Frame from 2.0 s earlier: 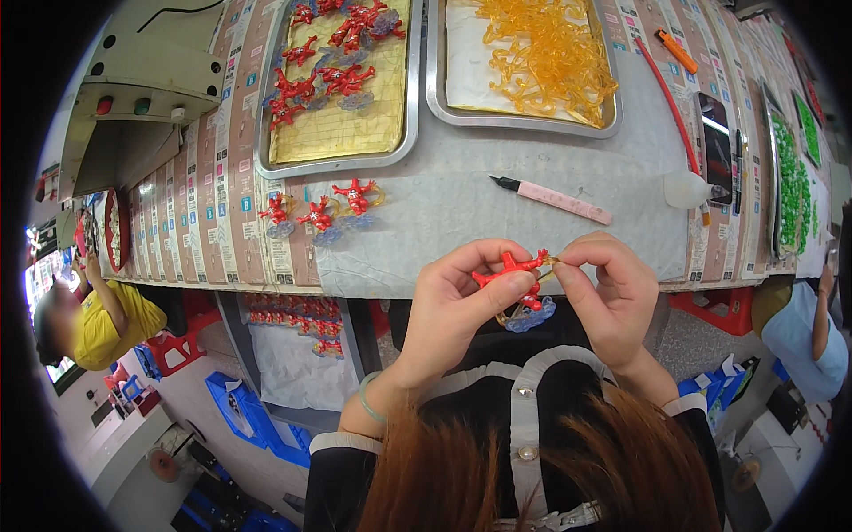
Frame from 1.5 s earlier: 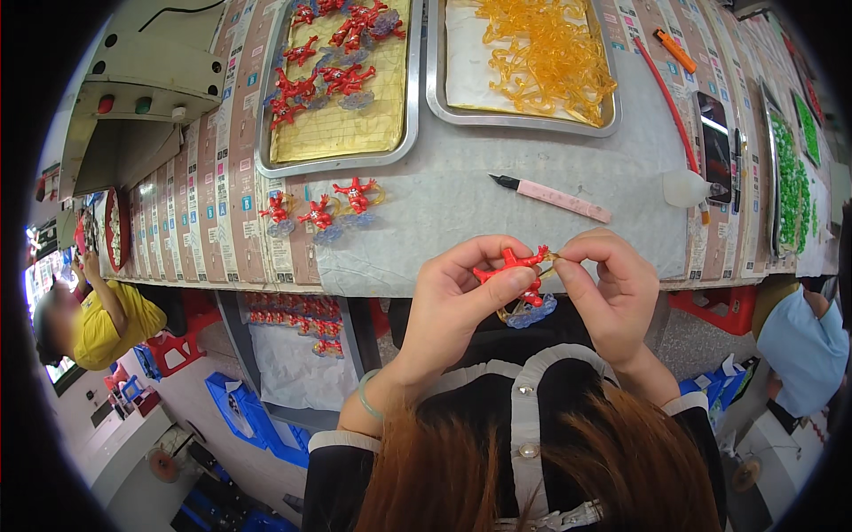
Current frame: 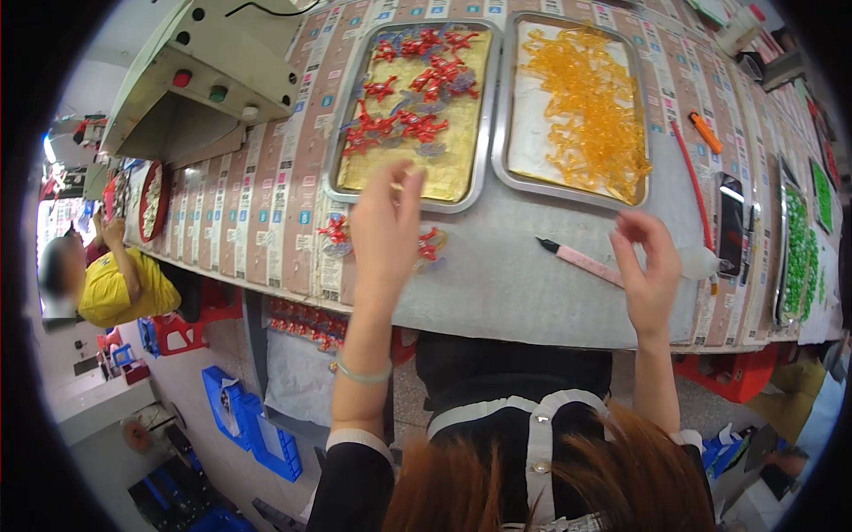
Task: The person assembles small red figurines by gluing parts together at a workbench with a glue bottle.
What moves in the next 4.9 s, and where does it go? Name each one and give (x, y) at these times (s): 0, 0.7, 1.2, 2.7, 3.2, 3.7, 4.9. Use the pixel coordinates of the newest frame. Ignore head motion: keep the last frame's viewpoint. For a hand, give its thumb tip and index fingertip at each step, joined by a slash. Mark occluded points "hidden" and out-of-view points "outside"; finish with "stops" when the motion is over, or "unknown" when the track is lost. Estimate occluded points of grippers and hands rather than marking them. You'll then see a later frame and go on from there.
red figurine with blue base: (426, 133) (470, 221) (533, 277) (543, 320) (525, 298) (518, 297) (543, 326)
translucent amber ring part: hidden (581, 135) (604, 263) (554, 310) (611, 288) (612, 276) (551, 312)
left hand: (424, 177)/(410, 176) (463, 226)/(462, 195) (503, 268)/(514, 228) (541, 303)/(557, 282) (516, 277)/(531, 260) (510, 275)/(524, 262) (541, 309)/(557, 288)
right hand: (620, 237)/(627, 221) (577, 135)/(582, 128) (606, 267)/(600, 253) (555, 324)/(569, 317) (611, 303)/(605, 282) (622, 295)/(608, 279) (559, 326)/(568, 320)

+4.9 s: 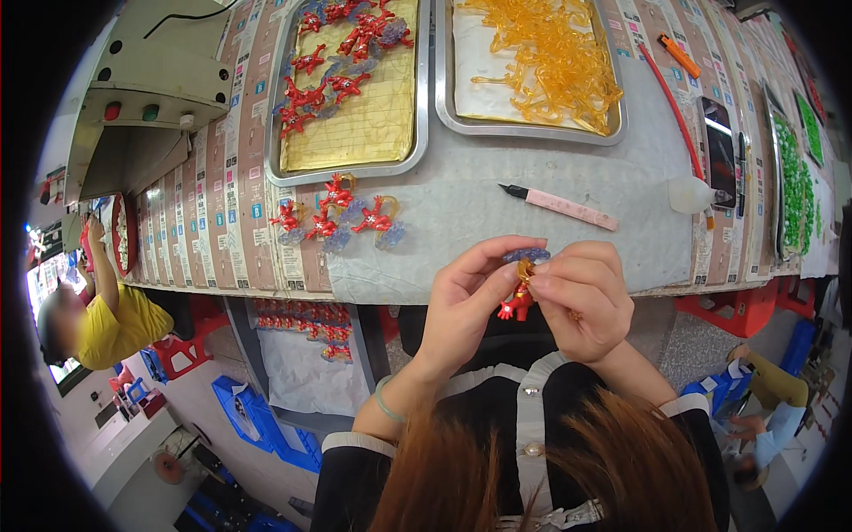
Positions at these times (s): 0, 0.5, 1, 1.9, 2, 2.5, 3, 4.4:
red figurine with blue base: (520, 286) (514, 287) (524, 275) (521, 277) (525, 272) (521, 276) (518, 272) (504, 262)
translucent amber ring part: (526, 271) (516, 270) (522, 273) (526, 272) (525, 272) (519, 274) (515, 275) (507, 246)
left hand: (515, 267)/(531, 240) (510, 270)/(524, 239) (515, 284)/(523, 242) (525, 292)/(529, 231) (529, 294)/(533, 232) (523, 292)/(527, 246) (527, 286)/(526, 245) (477, 225)/(507, 211)
right hand: (538, 286)/(546, 279) (529, 288)/(532, 278) (529, 291)/(538, 288) (544, 280)/(551, 272) (542, 284)/(550, 278) (535, 292)/(542, 285) (532, 286)/(539, 280) (547, 265)/(534, 252)

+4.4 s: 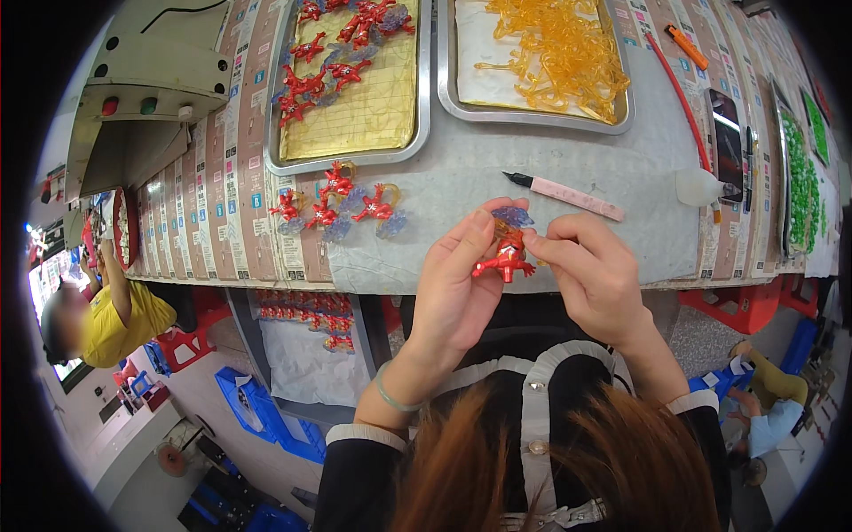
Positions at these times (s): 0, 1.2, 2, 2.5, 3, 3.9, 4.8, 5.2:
red figurine with blue base: (507, 251) (524, 223) (526, 228) (531, 234) (543, 245) (548, 272) (571, 255) (572, 257)
translucent amber ring part: (511, 235) (553, 237) (552, 232) (558, 239) (552, 227) (545, 259) (575, 261) (579, 270)
left hand: (480, 213)/(511, 199) (528, 245)/(525, 211) (529, 242)/(521, 234) (534, 246)/(530, 237) (502, 223)/(530, 194) (539, 275)/(555, 235) (560, 272)/(565, 228) (566, 279)/(571, 252)
right hand: (552, 255)/(539, 242) (563, 256)/(553, 228) (565, 238)/(566, 231) (565, 252)/(562, 236) (547, 290)/(563, 280) (569, 279)/(580, 269) (575, 269)/(591, 252) (581, 272)/(594, 262)

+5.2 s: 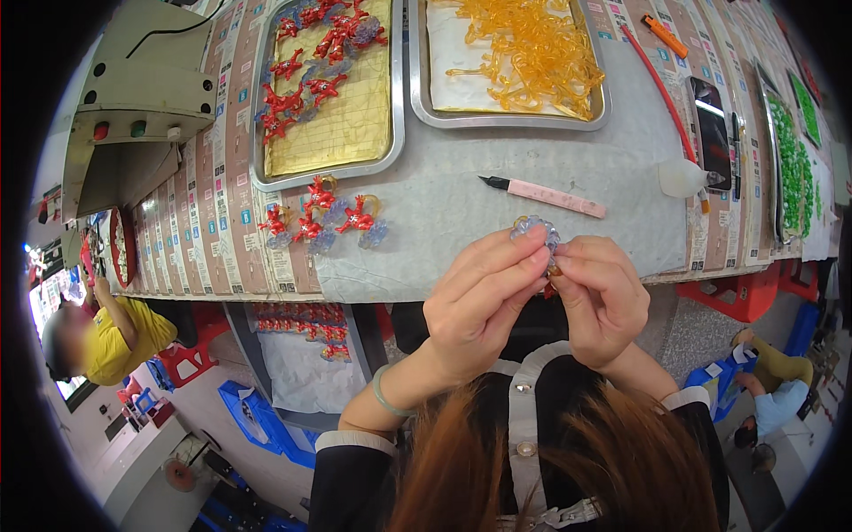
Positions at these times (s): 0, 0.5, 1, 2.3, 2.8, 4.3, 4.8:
red figurine with blue base: (543, 257) (547, 261) (540, 259) (487, 252) (493, 254) (507, 264) (509, 264)
translucent amber ring part: (551, 270) (549, 258) (541, 266) (491, 245) (495, 247) (508, 272) (512, 270)
white plastic glue bottle: (682, 178) (682, 178) (682, 178) (682, 178) (618, 266) (573, 269) (575, 263)
left hand: (540, 279)/(541, 252) (522, 267)/(534, 237) (521, 270)/(530, 245) (447, 251)/(466, 213) (484, 269)/(481, 221) (482, 271)/(487, 227) (488, 270)/(491, 235)
right hand: (554, 272)/(565, 260) (551, 275)/(564, 264) (544, 277)/(558, 269) (679, 184)/(712, 177) (608, 293)/(628, 226) (583, 292)/(579, 237) (586, 285)/(581, 232)

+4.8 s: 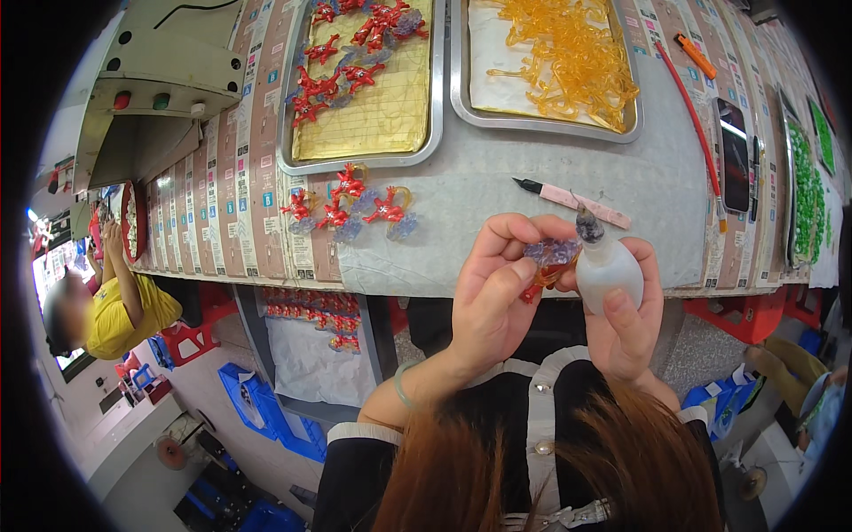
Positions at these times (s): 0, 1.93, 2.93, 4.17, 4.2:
red figurine with blue base: (546, 267) hidden (523, 253) stops
translucent amber ring part: (549, 273) hidden (532, 237) stops
white plastic glue bottle: (607, 271) (637, 318) (649, 306) stops
right hand: (618, 293)/(613, 241) (597, 352)/(663, 301) (627, 337)/(676, 284) (616, 338)/(667, 281) (616, 338)/(667, 281)

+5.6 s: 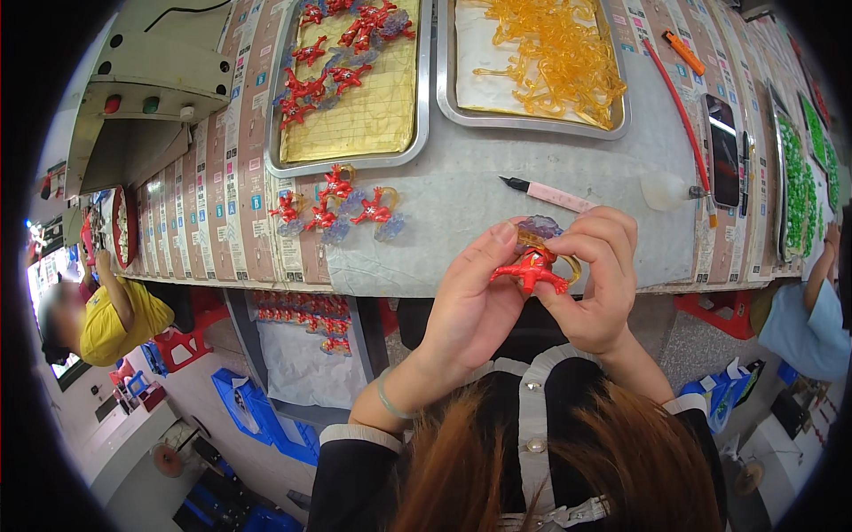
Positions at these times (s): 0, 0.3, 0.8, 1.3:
red figurine with blue base: (534, 261) (544, 262) (552, 294) (559, 267)
translucent amber ring part: (547, 250) (555, 250) (560, 277) (567, 252)
left hand: (501, 226)/(530, 219) (503, 230)/(535, 222) (522, 259)/(548, 242) (510, 248)/(512, 184)
right hand: (535, 280)/(557, 246) (540, 282)/(566, 246) (544, 308)/(575, 277) (554, 288)/(582, 251)

